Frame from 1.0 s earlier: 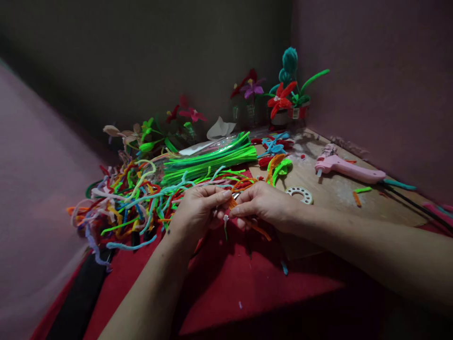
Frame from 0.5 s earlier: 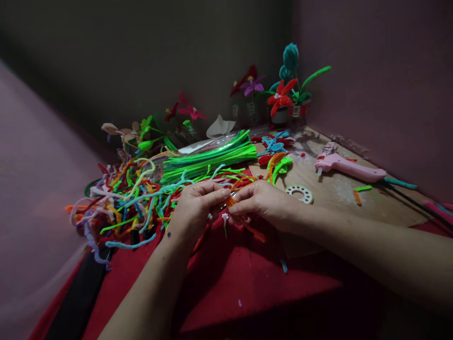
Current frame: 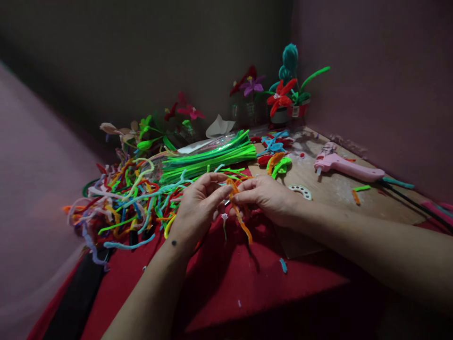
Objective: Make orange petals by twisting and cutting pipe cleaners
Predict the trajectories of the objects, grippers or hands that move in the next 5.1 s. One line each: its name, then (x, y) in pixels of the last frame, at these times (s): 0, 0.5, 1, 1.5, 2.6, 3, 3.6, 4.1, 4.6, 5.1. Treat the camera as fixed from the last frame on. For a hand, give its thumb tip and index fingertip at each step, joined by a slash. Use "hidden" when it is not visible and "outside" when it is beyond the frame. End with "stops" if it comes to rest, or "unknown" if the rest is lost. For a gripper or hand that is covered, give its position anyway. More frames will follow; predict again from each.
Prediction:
orange pipe cleaner petal: (235, 198) (241, 185) (240, 189) (246, 179) (247, 182) (240, 182) (238, 184) (240, 185) stops
left hand: (232, 188)/(229, 185) (241, 189)/(238, 197) (239, 192)/(238, 205) (241, 207)/(249, 200) (238, 202)/(249, 199) (234, 196)/(238, 194) (235, 201)/(239, 200) (235, 200)/(236, 202) (234, 201)/(236, 204) (233, 206)/(235, 213)
right hand: (234, 204)/(239, 207) (237, 188)/(235, 185) (234, 189)/(242, 193) (243, 183)/(247, 177) (241, 188)/(244, 184) (237, 187)/(239, 188) (243, 199)/(249, 196) (243, 198)/(242, 195) (240, 197)/(242, 193) (238, 202)/(244, 197)

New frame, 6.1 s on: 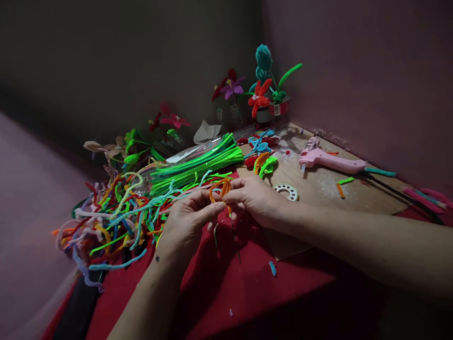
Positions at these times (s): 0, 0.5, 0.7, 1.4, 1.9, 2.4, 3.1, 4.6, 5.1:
left hand: (224, 203)/(222, 201) (216, 206)/(215, 215) (221, 207)/(216, 216) (220, 210)/(222, 182) (221, 207)/(224, 195) (224, 198)/(221, 193) (220, 212)/(217, 209) (219, 197)/(216, 200) (219, 199)/(217, 206)
right hand: (224, 202)/(220, 199) (223, 207)/(218, 205) (218, 205)/(216, 204) (220, 196)/(220, 194) (222, 189)/(224, 192) (219, 191)/(224, 194) (220, 200)/(222, 203) (219, 191)/(224, 192) (218, 189)/(230, 192)

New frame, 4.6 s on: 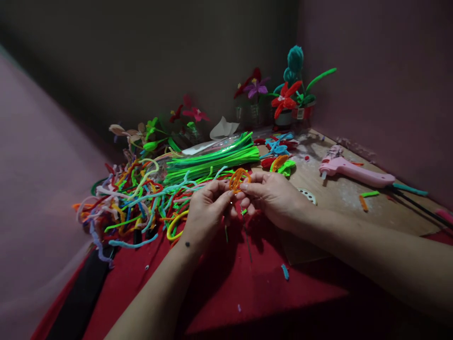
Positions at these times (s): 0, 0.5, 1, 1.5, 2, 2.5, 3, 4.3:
orange pipe cleaner petal: (239, 181) (239, 181) (240, 185) (242, 188) (240, 194) (241, 199) (239, 199) (239, 187)
left hand: (238, 192)/(234, 195) (236, 194)/(234, 201) (236, 200)/(237, 205) (239, 190)/(239, 198) (237, 196)/(235, 199) (238, 205)/(237, 209) (235, 209)/(234, 210) (243, 200)/(237, 206)
right hand: (239, 187)/(243, 188) (238, 184)/(250, 189) (236, 192)/(246, 194) (239, 187)/(239, 189) (239, 184)/(241, 190) (235, 191)/(237, 197) (233, 192)/(238, 196) (237, 195)/(247, 198)

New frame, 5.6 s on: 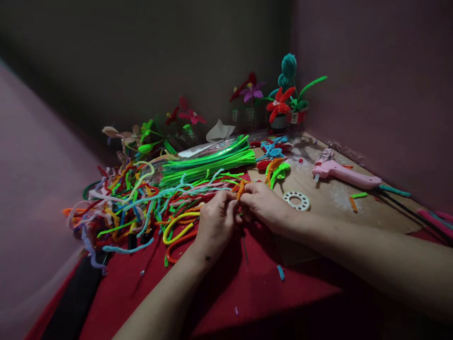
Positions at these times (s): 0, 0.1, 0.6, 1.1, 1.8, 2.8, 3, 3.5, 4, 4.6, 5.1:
orange pipe cleaner petal: (241, 191) (237, 190) (231, 189) (232, 191) (233, 202) (231, 212) (233, 213) (234, 213) (233, 208) (234, 201) (236, 191)
left hand: (237, 201)/(238, 203) (237, 198)/(237, 202) (231, 192)/(228, 194) (232, 195)/(226, 199) (232, 197)/(232, 197) (229, 208)/(230, 212) (230, 211)/(233, 217) (226, 216)/(236, 218) (230, 200)/(234, 196) (233, 197)/(230, 199) (233, 191)/(236, 194)
right hand: (241, 204)/(236, 205) (241, 203)/(236, 203) (233, 201)/(237, 204) (232, 205)/(239, 210) (237, 215)/(242, 217) (236, 222)/(239, 225) (240, 224)/(241, 227) (240, 225)/(242, 228) (235, 215)/(239, 217) (233, 213)/(242, 220) (234, 206)/(242, 210)

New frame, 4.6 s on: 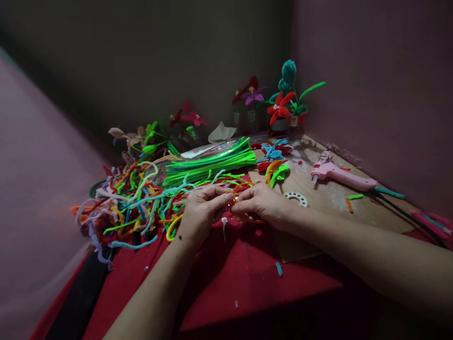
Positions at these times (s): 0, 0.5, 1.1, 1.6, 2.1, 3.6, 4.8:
orange pipe cleaner petal: (235, 200) (237, 191) (242, 187) (242, 187) (246, 185) (239, 210) (241, 211)
left hand: (234, 196)/(232, 198) (234, 190)/(237, 194) (237, 197)/(238, 203) (230, 187)/(230, 199) (253, 203)/(247, 211) (238, 198)/(235, 204) (239, 200)/(237, 199)
right hand: (234, 211)/(242, 219) (235, 205)/(242, 209) (236, 194)/(243, 200) (236, 192)/(241, 194) (238, 190)/(240, 194) (236, 216)/(242, 221) (237, 220)/(243, 222)

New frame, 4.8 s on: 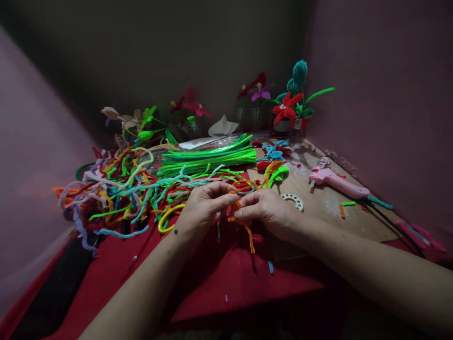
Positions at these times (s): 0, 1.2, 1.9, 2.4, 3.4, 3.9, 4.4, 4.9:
orange pipe cleaner petal: (239, 208) (241, 193) (241, 192) (241, 192) (242, 191) (243, 189) stops
left hand: (239, 197)/(236, 196) (238, 203)/(237, 208) (236, 199)/(234, 201) (235, 202)/(241, 204) (244, 200)/(244, 212) (249, 201)/(251, 204) (238, 205)/(238, 214) (240, 204)/(244, 216)
right hand: (235, 217)/(241, 219) (239, 196)/(247, 206) (242, 200)/(243, 203) (238, 199)/(247, 206) (243, 198)/(247, 201) (243, 195)/(243, 197) stops

